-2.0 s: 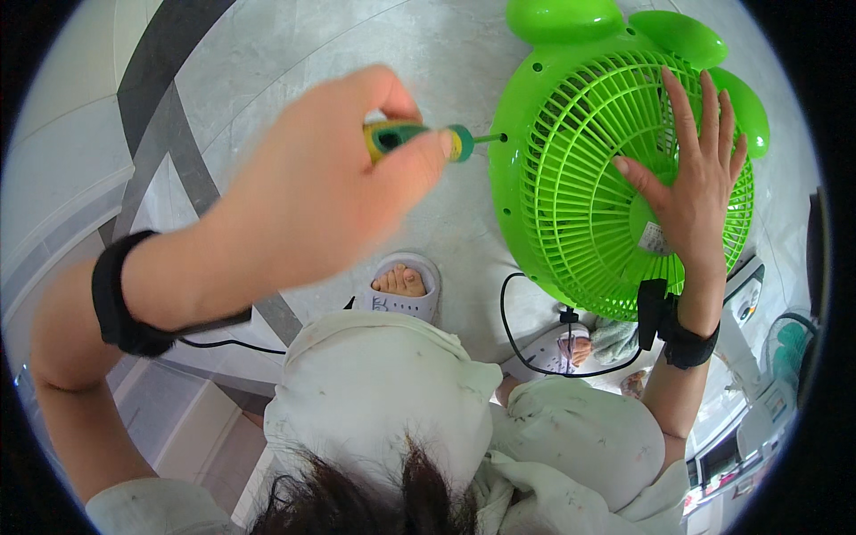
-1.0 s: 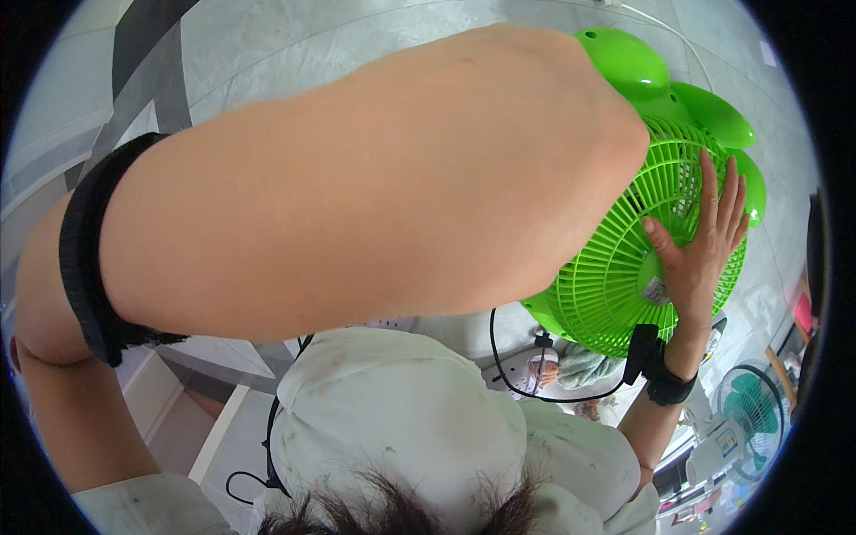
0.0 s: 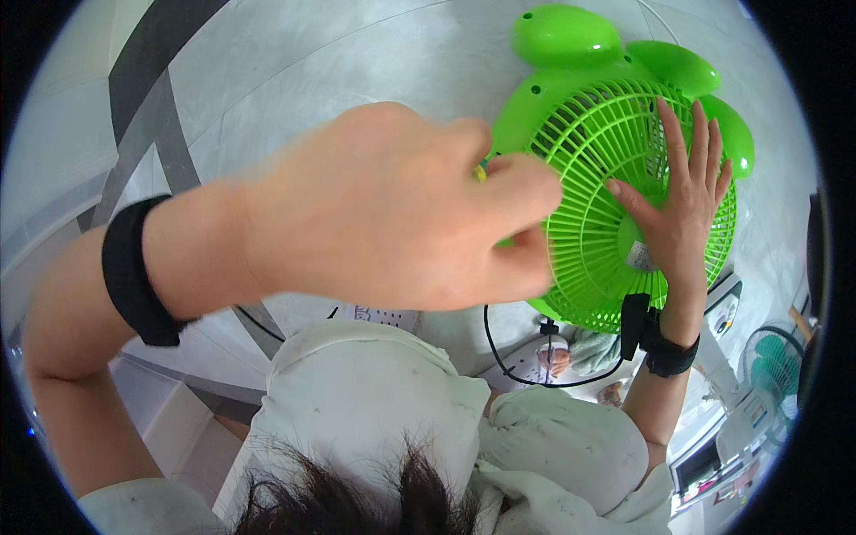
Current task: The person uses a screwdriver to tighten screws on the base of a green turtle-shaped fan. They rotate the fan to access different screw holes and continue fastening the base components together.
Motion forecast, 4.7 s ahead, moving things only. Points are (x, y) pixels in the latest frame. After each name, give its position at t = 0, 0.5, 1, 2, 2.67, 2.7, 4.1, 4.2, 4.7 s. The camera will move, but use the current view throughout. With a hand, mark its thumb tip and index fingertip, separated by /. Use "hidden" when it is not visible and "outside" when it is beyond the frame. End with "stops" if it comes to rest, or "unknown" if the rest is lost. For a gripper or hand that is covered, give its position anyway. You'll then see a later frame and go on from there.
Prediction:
green turtle-shaped fan: (621, 194) (614, 196) (623, 200) hidden (628, 221) (628, 222) (621, 224) (624, 217) (631, 210)
yellow and green screwdriver: (480, 173) (477, 177) (470, 164) (474, 175) (457, 182) (457, 181) (466, 162) (453, 152) (453, 160)
left hand: (452, 224)/(468, 215) (435, 204)/(450, 177) (431, 180)/(457, 189) (403, 193)/(479, 179) (412, 198)/(439, 133) (405, 204)/(446, 132) (390, 194)/(460, 134) (379, 179)/(457, 111) (369, 194)/(460, 137)

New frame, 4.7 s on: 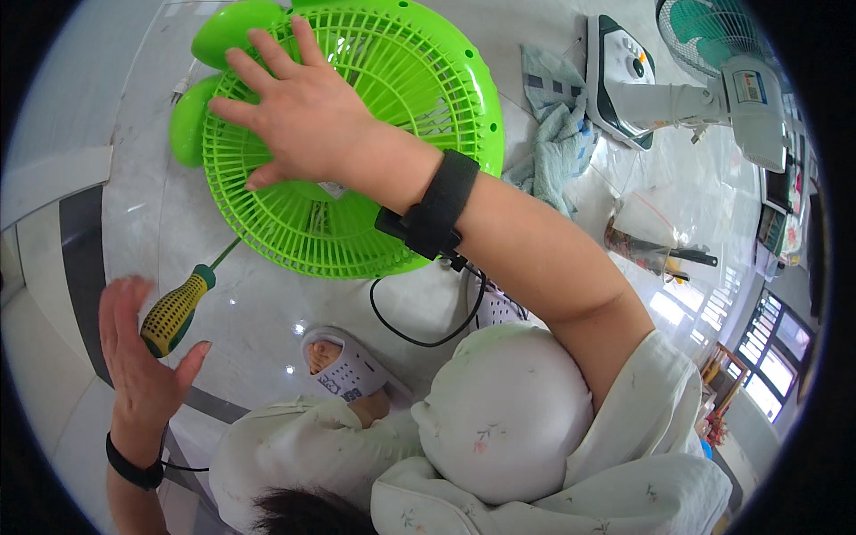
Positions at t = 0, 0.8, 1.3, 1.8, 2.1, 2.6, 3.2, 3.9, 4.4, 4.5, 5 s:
green turtle-shaped fan: (350, 138) (351, 128) (352, 129) (354, 128) (345, 131) (336, 132) (331, 135) (307, 152) stops
left hand: (188, 340)/(158, 299) (199, 336)/(170, 291) (197, 336)/(157, 284) (196, 346)/(168, 289) (205, 345)/(160, 284) (209, 332)/(173, 270) (194, 322)/(164, 266) (229, 337)/(190, 266) (206, 328)/(190, 288) (189, 309)/(169, 280) (191, 322)/(175, 281)
right hand: (258, 173)/(216, 106) (260, 188)/(218, 112) (258, 185)/(217, 110) (259, 185)/(218, 111) (263, 181)/(218, 106) (264, 181)/(222, 105) (270, 177)/(223, 102) (279, 160)/(228, 93) stops

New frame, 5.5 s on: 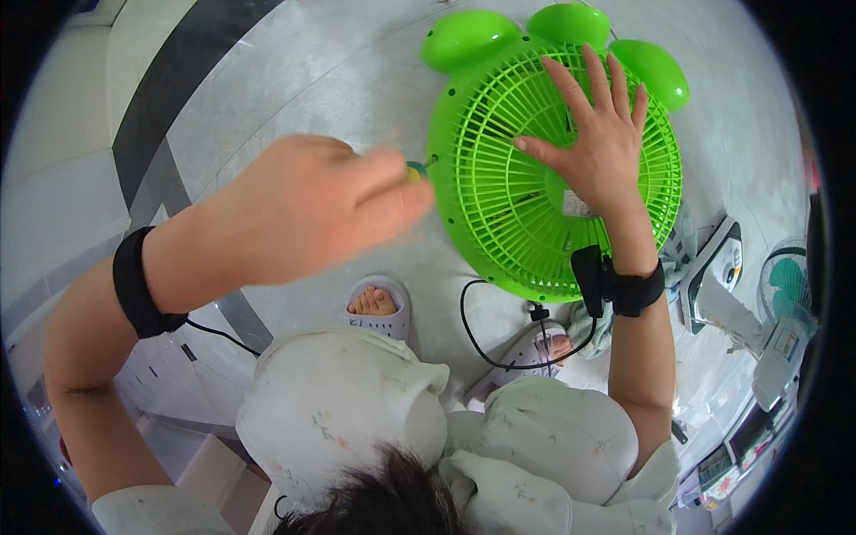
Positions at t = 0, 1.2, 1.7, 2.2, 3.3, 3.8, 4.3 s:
green turtle-shaped fan: (554, 165) (540, 161) (540, 167) (537, 163) (538, 160) (542, 152) (545, 163)
yellow and green screwdriver: (413, 173) hidden (385, 158) (282, 125) hidden (359, 123) (335, 190)
left hand: (383, 206)/(418, 169) (432, 211)/(429, 171) (390, 161)/(369, 124) (287, 128)/(250, 111) (376, 95)/(367, 96) (362, 123)/(344, 94) (330, 214)/(322, 189)
right hand: (524, 136)/(546, 59) (535, 138)/(555, 57) (536, 136)/(556, 58) (539, 140)/(558, 59) (542, 145)/(566, 63) (547, 145)/(578, 66) (568, 136)/(597, 63)

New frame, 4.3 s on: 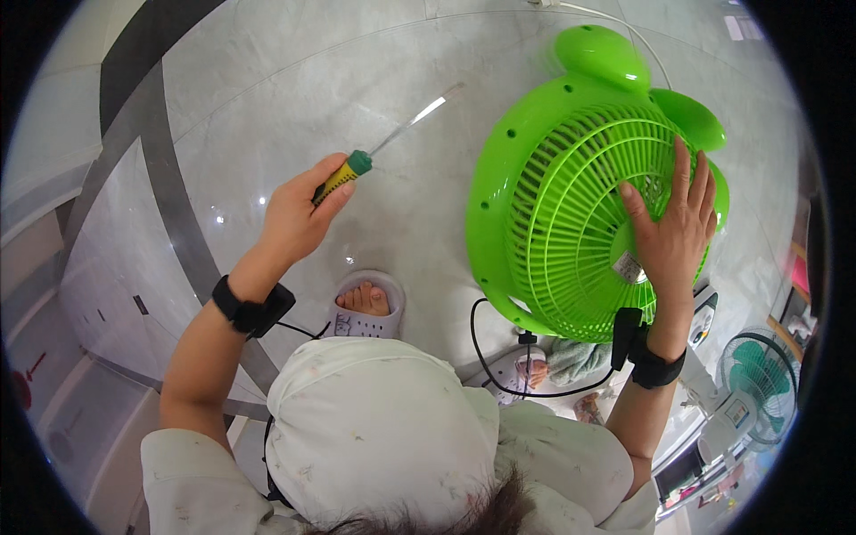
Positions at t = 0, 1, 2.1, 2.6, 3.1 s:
green turtle-shaped fan: (595, 207) (595, 212) (600, 208) (609, 208) (614, 206)
yellow and green screwdriver: (356, 166) (450, 128) hidden hidden hidden
left hand: (343, 192)/(340, 160) (386, 168)/(441, 130) (425, 163)/(472, 138) (505, 222)/(514, 206) (521, 197)/(522, 180)
right hand: (624, 189)/(679, 139) (627, 224)/(705, 199) (626, 217)/(686, 176) (628, 217)/(684, 174) (539, 282)/(583, 205)

